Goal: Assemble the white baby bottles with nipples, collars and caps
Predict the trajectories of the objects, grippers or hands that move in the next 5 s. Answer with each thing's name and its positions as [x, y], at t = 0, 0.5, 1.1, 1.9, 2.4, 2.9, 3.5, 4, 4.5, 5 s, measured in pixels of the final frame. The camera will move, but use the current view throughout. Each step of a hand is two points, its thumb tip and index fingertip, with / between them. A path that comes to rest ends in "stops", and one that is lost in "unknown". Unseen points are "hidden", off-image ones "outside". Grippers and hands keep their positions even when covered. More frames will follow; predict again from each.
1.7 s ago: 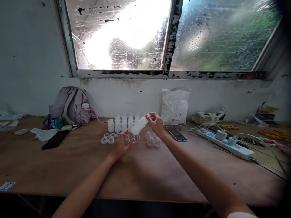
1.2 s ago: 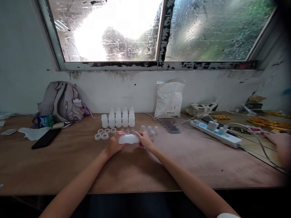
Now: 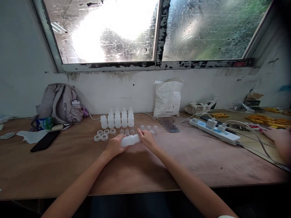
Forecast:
white baby bottle: [128, 141] [126, 146] [127, 140] [124, 138] [126, 139] [126, 138] [130, 143] [130, 146] [130, 147] [125, 143]
clear dome cap: [139, 137] [140, 140] [139, 138] [146, 124] [159, 135] stops
white screw collar: [136, 139] [136, 142] [135, 139] [131, 133] [133, 135] [133, 133] [137, 139] [137, 139] [138, 139] [133, 134]
clear silicone nipple: hidden hidden hidden [135, 130] [137, 132] [136, 130] [139, 133] [141, 136] [141, 137] [136, 132]
left hand: [127, 147]/[128, 140] [126, 150]/[127, 151] [126, 145]/[126, 137] [127, 142]/[127, 141] [128, 144]/[128, 141] [129, 143]/[128, 140] [135, 149]/[132, 145] [134, 150]/[133, 148] [132, 150]/[133, 151] [123, 142]/[128, 148]
right hand: [138, 130]/[140, 139] [139, 133]/[141, 142] [137, 129]/[143, 139] [147, 123]/[151, 119] [157, 134]/[160, 128] [152, 122]/[150, 124] [135, 132]/[139, 138] [135, 133]/[141, 139] [135, 134]/[140, 140] [134, 138]/[133, 132]

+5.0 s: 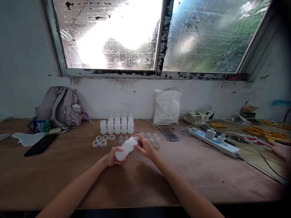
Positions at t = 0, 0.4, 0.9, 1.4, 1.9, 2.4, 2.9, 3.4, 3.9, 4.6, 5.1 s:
white baby bottle: [124, 150] [122, 149] [120, 149] [119, 150] [119, 152] [119, 153] [116, 138] [126, 140] [127, 136] [139, 123] [137, 123]
white screw collar: [133, 142] [131, 143] [129, 145] [129, 145] [129, 148] [129, 150] [131, 153] [128, 156] [128, 156] [128, 151] [123, 143]
clear silicone nipple: [136, 139] [135, 141] [133, 143] [134, 143] [133, 147] [134, 149] [133, 151] [128, 152] [128, 152] [127, 147] [123, 139]
left hand: [122, 149]/[127, 156] [120, 150]/[123, 155] [119, 150]/[121, 155] [120, 149]/[122, 156] [120, 150]/[122, 159] [121, 152]/[121, 159] [116, 141]/[119, 141] [127, 150]/[125, 137] [129, 148]/[125, 136] [129, 156]/[130, 150] [124, 145]/[127, 143]
right hand: [134, 146]/[133, 139] [136, 141]/[135, 141] [135, 140]/[136, 140] [135, 142]/[135, 140] [132, 148]/[131, 145] [129, 153]/[127, 145] [129, 156]/[129, 147] [132, 140]/[134, 135] [127, 136]/[130, 129] [138, 125]/[138, 121] [141, 122]/[141, 115]

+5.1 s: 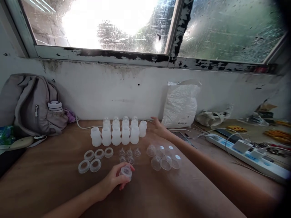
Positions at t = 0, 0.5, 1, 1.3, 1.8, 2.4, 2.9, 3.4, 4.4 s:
white screw collar: [126, 174] [122, 179] [123, 179] [123, 177] [122, 172] [127, 183] [126, 180] [109, 178] [105, 165]
clear silicone nipple: [127, 170] [125, 176] [127, 178] [126, 175] [126, 169] [131, 182] [129, 180] [139, 172] [137, 162]
left hand: [128, 181]/[133, 172] [128, 192]/[132, 170] [128, 195]/[134, 170] [127, 193]/[132, 169] [130, 184]/[131, 165] [134, 198]/[141, 170] [137, 190]/[138, 174] [113, 186]/[115, 169] [106, 168]/[105, 155]
right hand: [149, 130]/[149, 119] [125, 176]/[124, 178] [129, 179]/[131, 182] [129, 180]/[128, 179] [129, 175]/[127, 170] [135, 178]/[133, 170] [132, 178]/[129, 178] [140, 174]/[137, 168] [143, 168]/[137, 161]

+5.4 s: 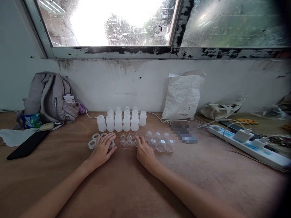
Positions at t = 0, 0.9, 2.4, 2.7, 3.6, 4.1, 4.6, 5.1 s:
white baby bottle: [135, 114] [135, 114] [126, 170] [126, 171] [129, 172] [127, 170] [116, 154] [119, 158]
clear dome cap: [135, 109] [135, 107] [147, 170] [148, 172] [145, 171] [145, 171] [153, 146] [150, 155]
white collar with clear nipple: hidden hidden [141, 169] [142, 171] [142, 171] [141, 170] [126, 141] [130, 147]
left hand: [115, 147]/[117, 137] [114, 154]/[118, 149] [130, 183]/[129, 170] [128, 182]/[129, 172] [126, 178]/[129, 164] [130, 181]/[127, 172] [116, 149]/[120, 156] [120, 156]/[123, 160]
right hand: [142, 150]/[135, 139] [133, 107]/[136, 105] [145, 156]/[146, 168] [149, 159]/[145, 169] [138, 156]/[139, 169] [141, 156]/[147, 171] [152, 147]/[154, 141] [150, 147]/[150, 148]

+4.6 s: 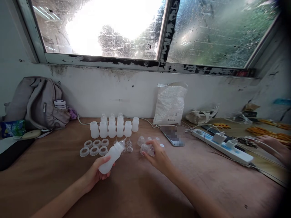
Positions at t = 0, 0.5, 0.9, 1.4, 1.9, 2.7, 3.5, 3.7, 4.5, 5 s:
white baby bottle: [110, 160] [113, 164] [111, 169] [107, 178] [103, 187] [108, 161] stops
clear dome cap: [145, 150] [144, 158] stops
white collar with clear nipple: [120, 147] [124, 152] [125, 155] [124, 165] [123, 176] [120, 155] [118, 153] [121, 154] [119, 151] [121, 150]
left hand: [110, 154]/[114, 163] [114, 162]/[117, 166] [115, 166]/[117, 169] [110, 174]/[115, 183] [107, 178]/[112, 197] [110, 166]/[109, 155] [111, 163]/[110, 159] [113, 164]/[112, 162] [111, 160]/[112, 159] [112, 160]/[112, 159]
right hand: [145, 152]/[146, 145] [142, 152]/[142, 153] [118, 151]/[123, 159] [117, 162]/[122, 168] [114, 180]/[119, 179] [120, 151]/[119, 156] [118, 159]/[117, 149] [121, 146]/[119, 151] [121, 150]/[120, 145] [123, 144]/[126, 147]

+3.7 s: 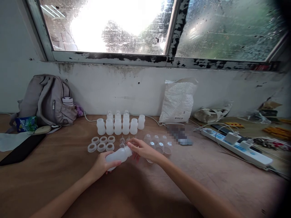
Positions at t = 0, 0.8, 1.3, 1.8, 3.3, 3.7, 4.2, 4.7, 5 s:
white baby bottle: [116, 158] [114, 157] [115, 157] [114, 155] [139, 100] [133, 117] [133, 119] stops
white collar with clear nipple: [128, 151] [126, 148] [127, 148] [133, 134] [129, 157] stops
left hand: [120, 160]/[119, 158] [119, 157]/[119, 156] [120, 157]/[119, 156] [114, 152]/[117, 157] [120, 159]/[118, 143] [121, 162]/[122, 149] [122, 163]/[124, 152] [122, 165]/[124, 152] [124, 160]/[123, 152]
right hand: [128, 144]/[127, 148] [129, 148]/[127, 142] [131, 141]/[133, 145] [139, 132]/[139, 134] [143, 94]/[143, 96] [133, 112]/[132, 113] [134, 116]/[134, 118] [136, 115]/[133, 116] [129, 137]/[126, 137]

